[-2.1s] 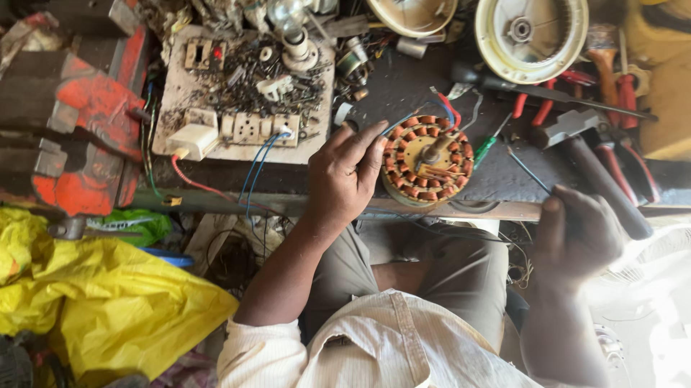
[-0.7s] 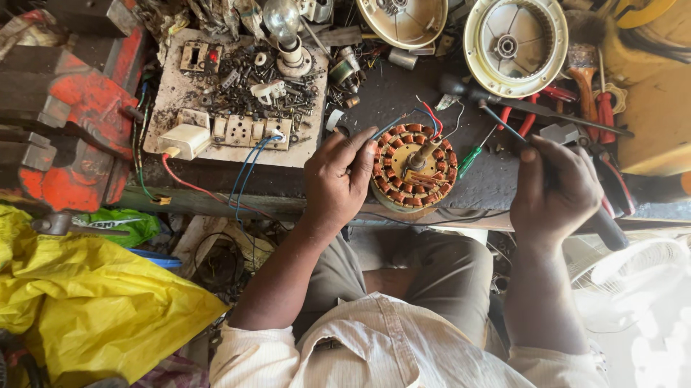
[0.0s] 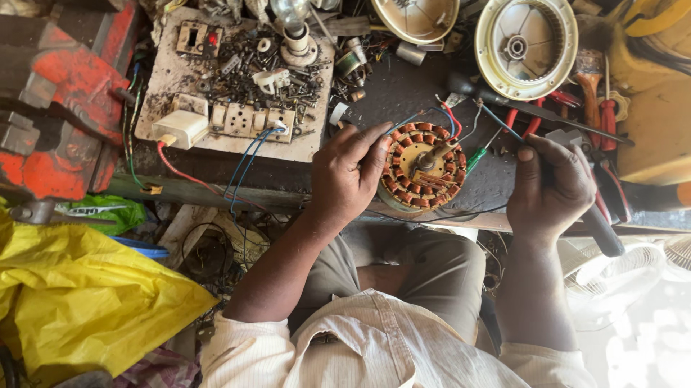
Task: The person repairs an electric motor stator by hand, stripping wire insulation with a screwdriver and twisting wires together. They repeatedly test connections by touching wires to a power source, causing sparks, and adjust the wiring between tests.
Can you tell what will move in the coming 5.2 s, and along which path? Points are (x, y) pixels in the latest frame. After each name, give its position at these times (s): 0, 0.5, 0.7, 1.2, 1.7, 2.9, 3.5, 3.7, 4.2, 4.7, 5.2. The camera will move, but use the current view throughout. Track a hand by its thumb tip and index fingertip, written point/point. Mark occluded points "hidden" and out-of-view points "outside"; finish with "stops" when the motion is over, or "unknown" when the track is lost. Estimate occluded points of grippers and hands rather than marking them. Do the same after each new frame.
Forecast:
blue test wire: (402, 122) (400, 126) (400, 127) (401, 125) (399, 125) (409, 113) stops
blue test wire: (504, 126) (502, 125) (503, 125) (499, 126) (498, 128) (502, 125) (492, 140) (474, 139) (452, 124) stops
left hand: (385, 140)/(386, 122) (387, 141)/(387, 125) (387, 141)/(388, 125) (388, 141)/(388, 126) (386, 142)/(389, 125) (393, 130)/(393, 113) (397, 128)/(397, 110) (397, 128)/(395, 109) (398, 130)/(396, 111) (398, 130)/(398, 112) (393, 131)/(392, 111)
right hand: (525, 145)/(529, 146) (526, 147)/(526, 149) (526, 147)/(526, 149) (521, 150)/(522, 149) (518, 150)/(522, 149) (526, 145)/(527, 145) (514, 155)/(517, 153) (493, 150)/(495, 146) (477, 139)/(479, 135) stops

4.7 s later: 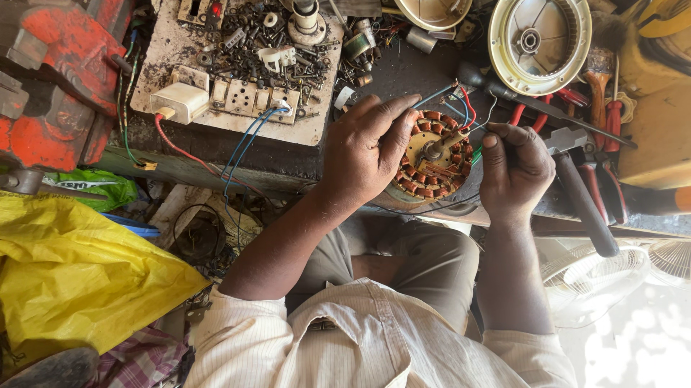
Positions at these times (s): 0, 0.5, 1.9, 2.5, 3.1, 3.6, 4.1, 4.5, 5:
blue test wire: (429, 98) (425, 98) (375, 122) (364, 197) (365, 146) stops
blue test wire: (465, 115) (467, 116) (527, 141) (385, 207) (347, 137) (352, 138) (349, 140) stops
left hand: (412, 115)/(414, 96) (408, 116)/(408, 95) (360, 143)/(362, 133) (376, 219)/(390, 232) (353, 159)/(352, 171) (357, 155)/(350, 167) (355, 156)/(355, 164) (357, 152)/(361, 162) (357, 155)/(362, 164)
right hand: (489, 134)/(491, 131) (490, 133)/(493, 129) (543, 164)/(542, 159) (403, 240)/(401, 233) (484, 149)/(488, 146) (488, 144)/(499, 146) (485, 148)/(495, 147) (472, 141)/(485, 141) (475, 144)/(483, 143)

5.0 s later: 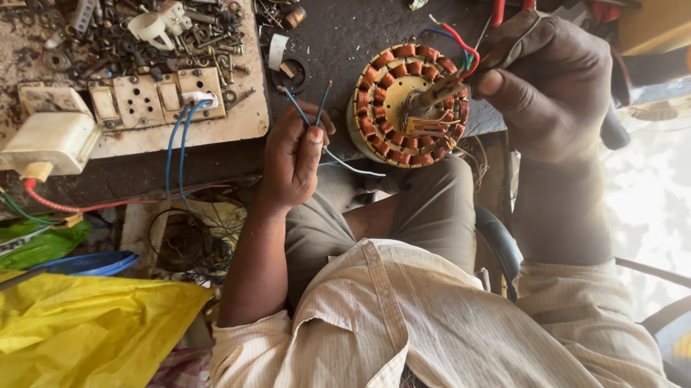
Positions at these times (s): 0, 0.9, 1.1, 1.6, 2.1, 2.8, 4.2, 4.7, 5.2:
blue test wire: (322, 106) (317, 104) (317, 105) (319, 109) (321, 110) (326, 99) (309, 94) (308, 82) (306, 86)
blue test wire: (298, 109) (295, 109) (296, 111) (296, 113) (298, 112) (305, 96) (287, 91) (288, 80) (285, 84)
left hand: (318, 126)/(328, 131) (312, 126)/(323, 130) (312, 128)/(323, 131) (315, 131)/(326, 134) (317, 130)/(327, 137) (326, 117)/(332, 120) (308, 105)/(316, 111) (310, 95)/(314, 109) (308, 98)/(313, 112)
right hand: (486, 81)/(496, 73) (486, 87)/(492, 67) (487, 86)/(490, 75) (491, 83)/(498, 74) (527, 117)/(526, 114) (501, 168)/(507, 157) outside outside outside

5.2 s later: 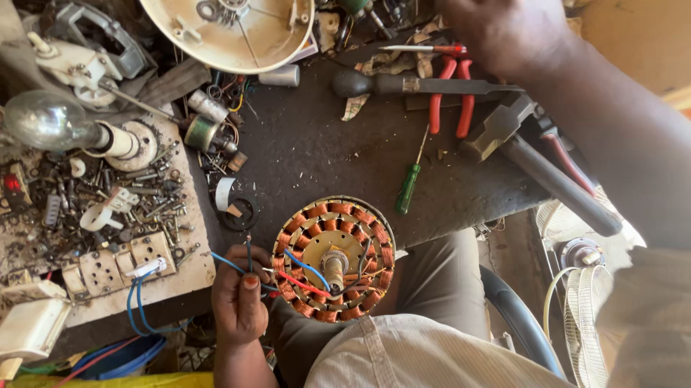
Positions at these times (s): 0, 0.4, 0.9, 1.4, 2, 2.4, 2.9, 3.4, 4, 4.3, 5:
blue test wire: (249, 257) (245, 257) (246, 268) (250, 281) (247, 295) (231, 296) (224, 310) (244, 320) (244, 309) (247, 307) (254, 310)
blue test wire: (228, 263) (223, 264) (223, 274) (227, 290) (226, 306) (209, 309) (219, 312) (239, 322) (240, 311) (243, 308) (250, 311)
hacksaw blade piece: (447, 102) (447, 102) (447, 102) (447, 102) (487, 173) (542, 175) (537, 219) (479, 269) (479, 284) (479, 264) (439, 254)
left hand: (250, 277)/(263, 273) (244, 279)/(259, 276) (244, 290)/(261, 287) (245, 308)/(263, 301) (248, 316)/(267, 295) (236, 328)/(259, 304) (238, 334)/(265, 326) (297, 331)/(275, 332) (292, 320)/(272, 324) (289, 318)/(271, 323) (290, 325)/(271, 331)
right hand: (460, 19)/(448, 10) (451, 62)/(439, 33) (419, 68)/(407, 45) (428, 128)/(423, 107) (542, 229)/(547, 224) (571, 249)/(577, 241) (509, 287)/(503, 284) (459, 317)/(461, 307) (433, 328)/(440, 321) (420, 317)/(423, 306) (399, 322)/(400, 292)

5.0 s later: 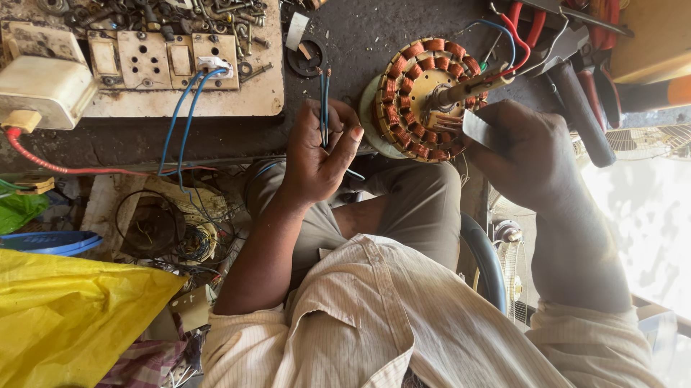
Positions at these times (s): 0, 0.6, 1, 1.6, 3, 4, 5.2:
blue test wire: (326, 103) (324, 102) (320, 104) (317, 106) (325, 113) (323, 112) (384, 165)
blue test wire: (322, 103) (319, 102) (315, 103) (313, 107) (320, 114) (319, 113) (380, 165)
hacksaw blade piece: (483, 130) (541, 124) (471, 165) (459, 159) (445, 154) (435, 165) (483, 74)
left hand: (357, 130)/(337, 132) (354, 128)/(334, 130) (352, 128)/(333, 128) (375, 147)/(335, 122) (387, 146)/(343, 127) (385, 143)/(344, 126) (393, 194)/(400, 189)
right hand: (468, 141)/(474, 115) (532, 142)/(525, 123) (475, 183)/(481, 173) (469, 162)/(485, 162) (466, 161)/(477, 161) (463, 166)/(474, 165) (530, 102)/(550, 75)

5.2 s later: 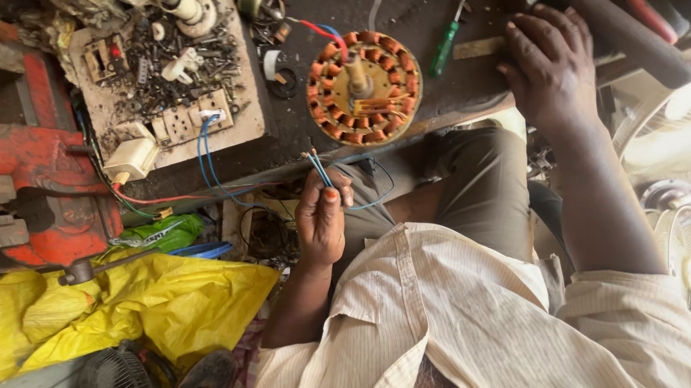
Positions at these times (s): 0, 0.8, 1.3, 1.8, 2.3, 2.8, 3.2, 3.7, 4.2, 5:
blue test wire: (323, 170) (400, 183) (335, 188) (327, 180) (255, 115) (254, 100) (256, 97) (260, 91) (248, 88) (251, 96)
blue test wire: (318, 171) (381, 189) (453, 160) (400, 149) (398, 151) (394, 152) (394, 152) (390, 150) (445, 78) outside
hacksaw blade piece: (480, 47) (497, 47) stops
left hand: (332, 194)/(347, 188) (400, 205)/(400, 181) (328, 204)/(319, 193) (320, 197)/(310, 184) (258, 138)/(238, 121) (259, 123)/(238, 103) (261, 123)/(241, 103) (264, 122)/(240, 103) (253, 118)/(234, 98) (256, 119)/(236, 100)
right hand: (509, 68)/(515, 35) (407, 208)/(415, 196) (466, 179)/(473, 171) (422, 167)/(417, 154) (421, 166)/(413, 154) (417, 169)/(409, 157) (415, 170)/(406, 156) (413, 170)/(406, 156) (463, 98)/(459, 93) outside/(371, 1)

